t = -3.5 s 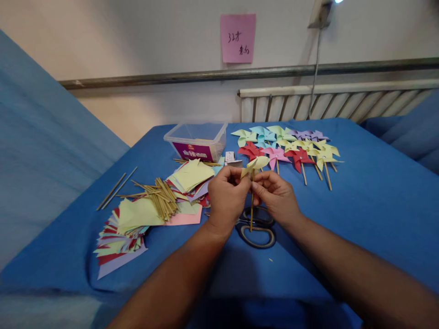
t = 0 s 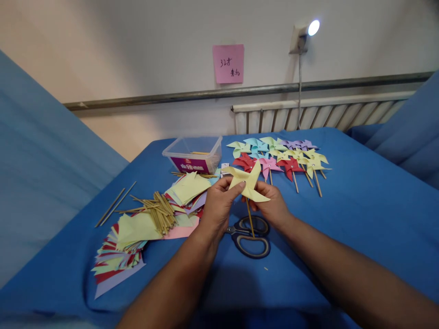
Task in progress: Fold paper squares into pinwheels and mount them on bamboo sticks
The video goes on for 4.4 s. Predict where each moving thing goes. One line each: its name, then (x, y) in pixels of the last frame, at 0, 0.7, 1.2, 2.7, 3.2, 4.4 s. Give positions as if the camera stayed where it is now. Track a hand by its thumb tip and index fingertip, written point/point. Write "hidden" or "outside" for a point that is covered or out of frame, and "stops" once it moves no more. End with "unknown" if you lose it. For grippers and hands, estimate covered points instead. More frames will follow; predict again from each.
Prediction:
yellow paper pinwheel on a bamboo stick: (247, 183) (241, 184) (240, 185) (237, 184) (238, 185) (250, 195)
left hand: (246, 184)/(243, 182) (241, 183)/(237, 182) (241, 185)/(234, 184) (240, 184)/(235, 185) (242, 184)/(239, 182) (255, 195)/(255, 190)
right hand: (243, 192)/(244, 193) (239, 197)/(247, 189) (243, 194)/(248, 187) (247, 192)/(250, 191) (253, 185)/(256, 185) (257, 183)/(259, 189)

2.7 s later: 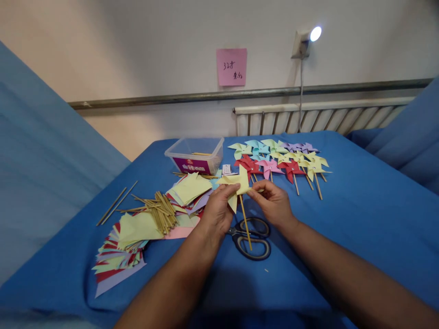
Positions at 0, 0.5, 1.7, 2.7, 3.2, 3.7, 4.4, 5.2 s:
yellow paper pinwheel on a bamboo stick: (239, 186) (240, 186) (252, 196) (237, 185) (244, 190) (246, 190) (241, 187) (241, 188)
left hand: (242, 185)/(237, 186) (244, 185)/(241, 183) (257, 196)/(257, 191) (238, 183)/(238, 180) (244, 187)/(241, 182) unknown
right hand: (249, 193)/(252, 193) (254, 186)/(258, 186) (259, 184)/(260, 191) (247, 192)/(243, 198) (238, 201)/(241, 205) (238, 203)/(242, 209) (247, 191)/(248, 191) (265, 179)/(261, 186)

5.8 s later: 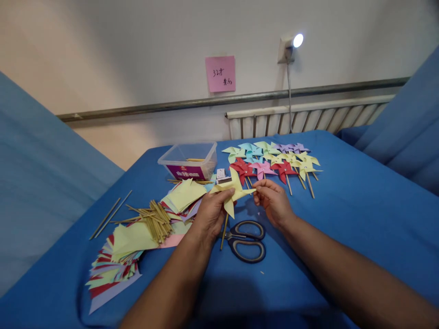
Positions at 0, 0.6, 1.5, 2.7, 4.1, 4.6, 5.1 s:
yellow paper pinwheel on a bamboo stick: (233, 191) (240, 196) (248, 193) (230, 189) (245, 204) (246, 208) (226, 186)
left hand: (238, 190)/(235, 186) (247, 197)/(246, 192) (244, 193)/(247, 193) (233, 187)/(229, 186) (248, 202)/(249, 198) (250, 205)/(251, 201) (229, 185)/(224, 181)
right hand: (255, 187)/(255, 187) (244, 192)/(247, 194) (250, 189)/(247, 184) (233, 218)/(236, 217) (252, 186)/(254, 192) (256, 182)/(258, 188) (230, 222)/(232, 216)

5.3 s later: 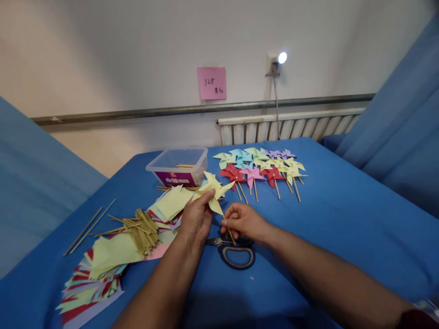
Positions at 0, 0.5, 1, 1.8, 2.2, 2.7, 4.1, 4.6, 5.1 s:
yellow paper pinwheel on a bamboo stick: (216, 192) (214, 189) (260, 169) (310, 170) (306, 172) (310, 176) stops
black-handled scissors: (231, 248) (231, 248) (231, 248) (231, 248) (231, 248) (231, 248) (231, 248) (229, 256) (226, 272)
yellow paper square with diagonal slits: (173, 202) (173, 202) (173, 202) (173, 202) (173, 202) (173, 202) (178, 202) (187, 184) (181, 186)
left hand: (218, 191)/(213, 186) (217, 188)/(213, 184) (225, 190)/(224, 184) (236, 200)/(235, 194) (240, 203)/(238, 199) (242, 216)/(243, 216) (167, 207)/(167, 215) (177, 187)/(174, 191) (174, 190)/(173, 193)
right hand: (219, 223)/(226, 220) (221, 217)/(226, 217) (267, 194)/(270, 198) (321, 184)/(320, 189) (318, 184)/(320, 189) (245, 196)/(244, 199) (231, 213)/(230, 217) (226, 257)/(223, 239) (222, 258)/(230, 244)

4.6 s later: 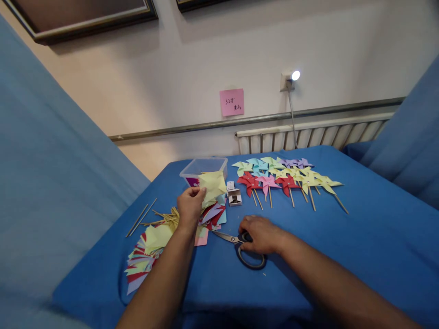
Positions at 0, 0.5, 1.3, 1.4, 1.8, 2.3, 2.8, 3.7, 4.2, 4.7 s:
black-handled scissors: (244, 246) (242, 256) (220, 232) stops
yellow paper square with diagonal slits: (212, 186) (207, 188) (239, 184) (243, 191) (245, 193) (245, 192) (241, 194) (236, 191) (240, 193) (240, 193)
left hand: (204, 189)/(202, 192) (202, 191)/(201, 193) (233, 185)/(231, 185) (236, 189)/(234, 188) (236, 191)/(235, 191) (244, 194)/(244, 189) (240, 193)/(238, 190) (237, 192)/(236, 186) (242, 195)/(242, 189) (244, 197)/(243, 188)
right hand: (242, 250)/(240, 236) (239, 250)/(246, 240) (250, 189)/(243, 200) (258, 183)/(243, 191) (250, 192)/(248, 192) (251, 190)/(249, 190) (244, 195)/(244, 200) (243, 201)/(242, 199) (248, 198)/(247, 202) (249, 198)/(249, 203)

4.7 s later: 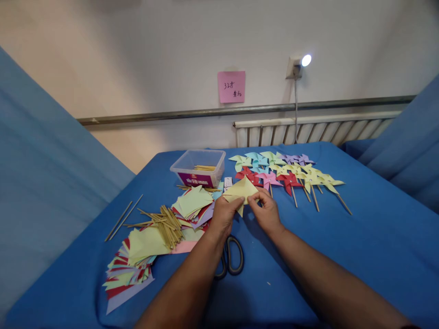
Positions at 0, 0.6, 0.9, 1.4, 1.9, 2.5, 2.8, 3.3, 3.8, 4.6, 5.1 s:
yellow paper square with diagonal slits: (241, 193) (241, 193) (241, 194) (241, 194) (246, 202) (247, 200) (251, 194) (246, 196) (236, 190) (241, 194) (243, 195)
left hand: (246, 198)/(244, 187) (247, 199)/(244, 189) (247, 199)/(243, 188) (248, 200)/(243, 188) (245, 208)/(247, 198) (245, 203)/(241, 193) (248, 199)/(246, 196) (247, 198)/(246, 195) (236, 194)/(236, 190) (246, 198)/(244, 198) (248, 198)/(245, 193)
right hand: (251, 198)/(251, 203) (249, 199)/(250, 204) (248, 199)/(249, 204) (248, 200)/(249, 204) (247, 202)/(249, 193) (247, 199)/(250, 192) (254, 193)/(255, 188) (250, 196)/(253, 189) (243, 206)/(242, 201) (248, 200)/(251, 206) (248, 199)/(252, 204)

